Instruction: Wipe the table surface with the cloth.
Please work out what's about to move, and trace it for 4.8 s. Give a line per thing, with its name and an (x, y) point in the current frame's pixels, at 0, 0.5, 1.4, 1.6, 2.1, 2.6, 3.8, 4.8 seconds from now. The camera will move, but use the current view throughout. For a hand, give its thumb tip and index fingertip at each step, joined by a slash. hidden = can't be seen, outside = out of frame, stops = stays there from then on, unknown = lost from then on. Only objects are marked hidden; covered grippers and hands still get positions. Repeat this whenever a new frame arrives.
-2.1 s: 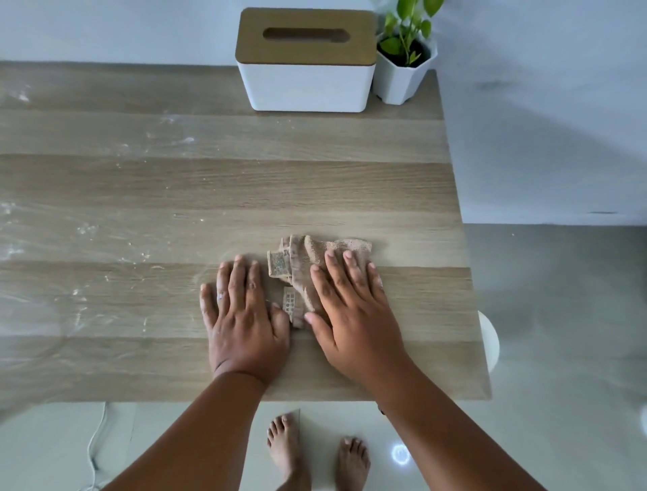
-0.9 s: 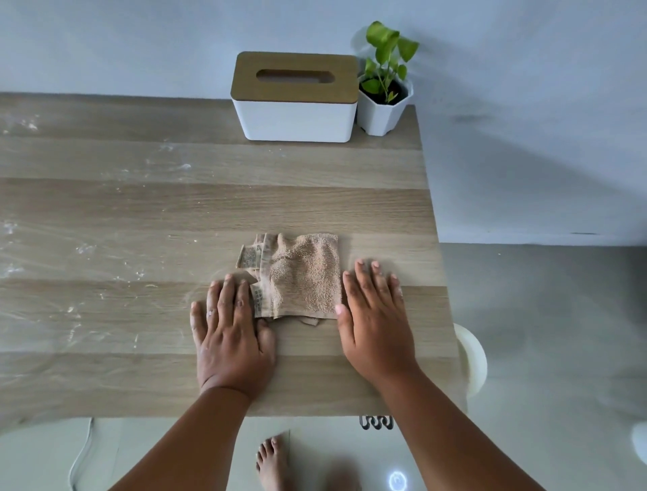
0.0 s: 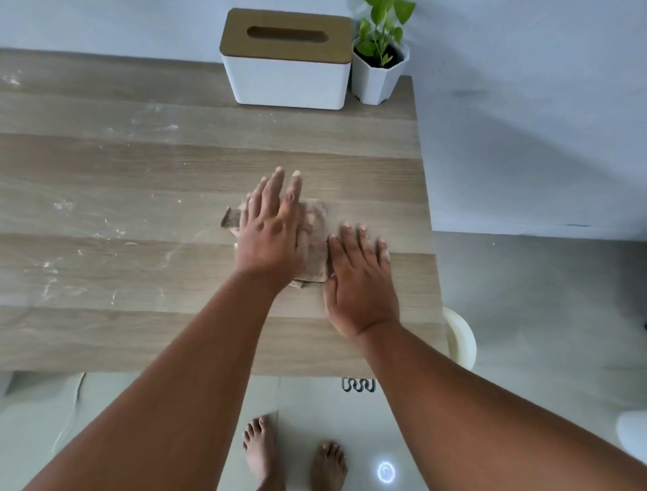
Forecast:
beige cloth: (283, 241) (232, 306) (143, 296) (130, 247) (191, 268) (184, 169) (156, 174) (246, 159)
left hand: (306, 219)/(294, 178) (284, 317)/(260, 264) (187, 290)/(175, 253) (177, 226)/(148, 201) (223, 275)/(224, 233) (218, 153)/(200, 134) (179, 175)/(186, 161) (269, 153)/(268, 129)
right hand: (333, 274)/(334, 236) (318, 274)/(330, 241) (301, 244)/(311, 214) (289, 220)/(309, 193) (289, 223)/(311, 198) (288, 222)/(310, 192) (289, 220)/(310, 191) (293, 225)/(313, 194)

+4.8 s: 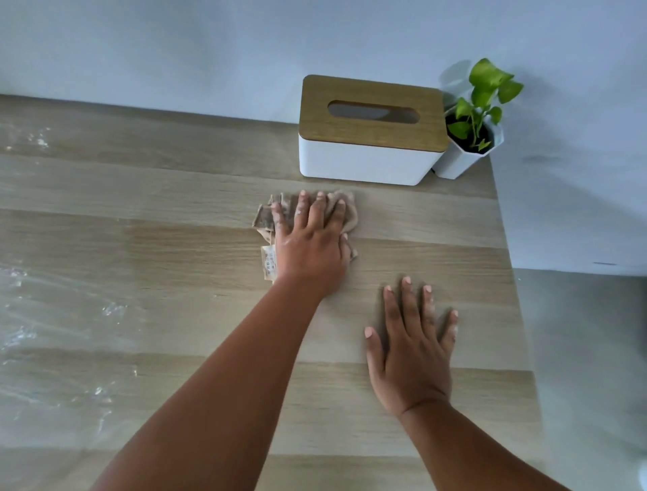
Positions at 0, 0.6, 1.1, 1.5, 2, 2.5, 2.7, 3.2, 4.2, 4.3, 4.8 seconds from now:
beige cloth: (306, 234) (295, 222) (331, 245) (264, 295) (254, 406) (190, 471) (153, 478) (105, 406) (127, 314) (137, 313) (101, 259)
left hand: (342, 239)/(337, 206) (326, 236)/(324, 204) (357, 268)/(364, 232) (307, 314)/(291, 263) (296, 423)/(285, 366) (235, 487)/(225, 426) outside/(191, 431) (175, 399)/(133, 349) (179, 317)/(149, 270) (179, 325)/(171, 278) (154, 261)/(120, 222)
right hand: (373, 329)/(392, 289) (373, 329)/(392, 289) (374, 328)/(392, 289) (372, 329)/(390, 289) (365, 338)/(388, 296) (277, 378)/(286, 339) (265, 363)/(284, 320) (259, 361)/(285, 314) stops

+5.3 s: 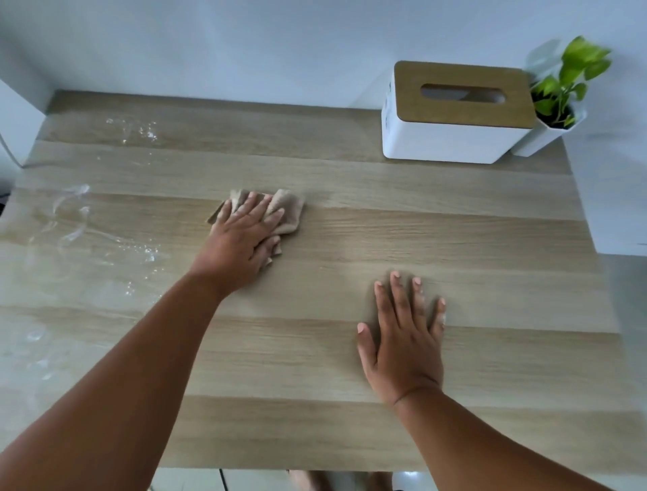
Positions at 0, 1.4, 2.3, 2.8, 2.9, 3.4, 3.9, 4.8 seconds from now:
beige cloth: (253, 228) (308, 168) (245, 270) (261, 378) (250, 384) (249, 393) (183, 423) (172, 319)
left hand: (275, 238)/(278, 213) (322, 181)/(335, 155) (276, 283)/(264, 246) (289, 400)/(289, 354) (282, 402)/(275, 355) (283, 411)/(276, 364) (217, 442)/(217, 390) (194, 340)/(207, 301)
right hand: (365, 325)/(383, 285) (364, 328)/(381, 286) (364, 326)/(383, 285) (365, 327)/(382, 286) (367, 327)/(383, 286) (358, 333)/(362, 306) (267, 335)/(274, 304) (254, 328)/(273, 289)

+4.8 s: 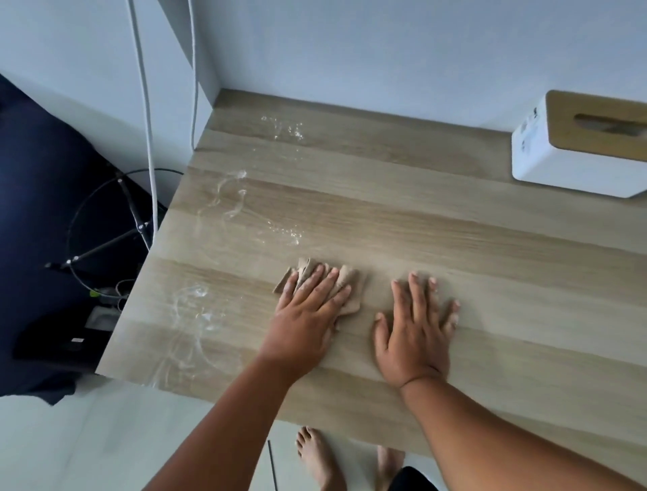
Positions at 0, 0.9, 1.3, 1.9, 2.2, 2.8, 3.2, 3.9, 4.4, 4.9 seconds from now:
beige cloth: (314, 297) (289, 271) (312, 226) (284, 227) (334, 238) (312, 228) (324, 295) (224, 369) (228, 317) (145, 333)
left hand: (333, 318)/(345, 287) (306, 288)/(317, 259) (337, 241)/(337, 207) (304, 241)/(309, 211) (352, 260)/(359, 228) (338, 244)/(335, 208) (349, 316)/(351, 282) (250, 382)/(247, 342) (265, 324)/(254, 285) (173, 348)/(176, 310)
right hand: (383, 317)/(399, 285) (383, 318)/(401, 284) (384, 316)/(402, 283) (384, 316)/(402, 283) (384, 316)/(403, 282) (383, 316)/(402, 281) (381, 320)/(400, 286) (356, 335)/(362, 304) (315, 313)/(335, 280) (310, 307)/(335, 275)

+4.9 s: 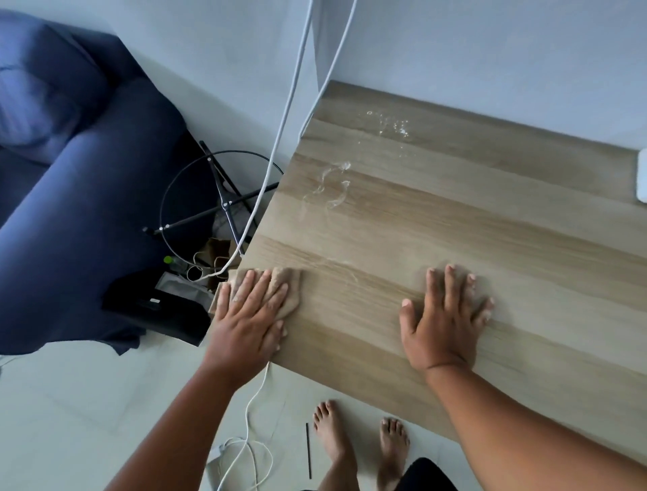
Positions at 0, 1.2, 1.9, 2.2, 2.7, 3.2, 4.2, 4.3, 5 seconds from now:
beige cloth: (255, 305) (340, 283) (337, 226) (305, 243) (352, 203) (312, 189) (350, 180) (374, 191) (328, 256)
left hand: (278, 322)/(281, 288) (361, 309)/(371, 280) (357, 243)/(363, 214) (320, 261)/(329, 236) (373, 223)/(378, 196) (333, 201)/(334, 175) (377, 198)/(375, 168) (401, 214)/(401, 183) (348, 280)/(349, 249)
right hand: (409, 304)/(433, 276) (416, 307)/(435, 276) (418, 308)/(437, 275) (418, 308)/(437, 275) (420, 309)/(439, 275) (414, 301)/(437, 275) (417, 307)/(436, 273) (417, 308)/(436, 274) (416, 296)/(437, 261)

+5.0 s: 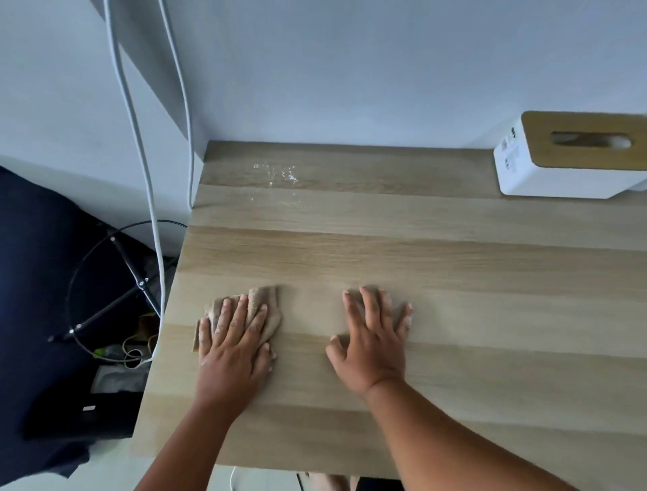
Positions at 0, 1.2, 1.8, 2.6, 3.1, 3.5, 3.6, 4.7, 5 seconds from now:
beige cloth: (239, 328) (243, 233) (271, 218) (263, 175) (225, 167) (223, 189) (234, 174) (309, 172) (318, 221)
left hand: (264, 348)/(261, 312) (263, 248)/(260, 221) (288, 238)/(290, 210) (280, 187)/(281, 167) (239, 181)/(237, 158) (248, 198)/(235, 172) (260, 183)/(249, 158) (332, 187)/(331, 161) (331, 242)/(340, 217)
right hand: (336, 340)/(349, 296) (370, 267)/(391, 234) stops

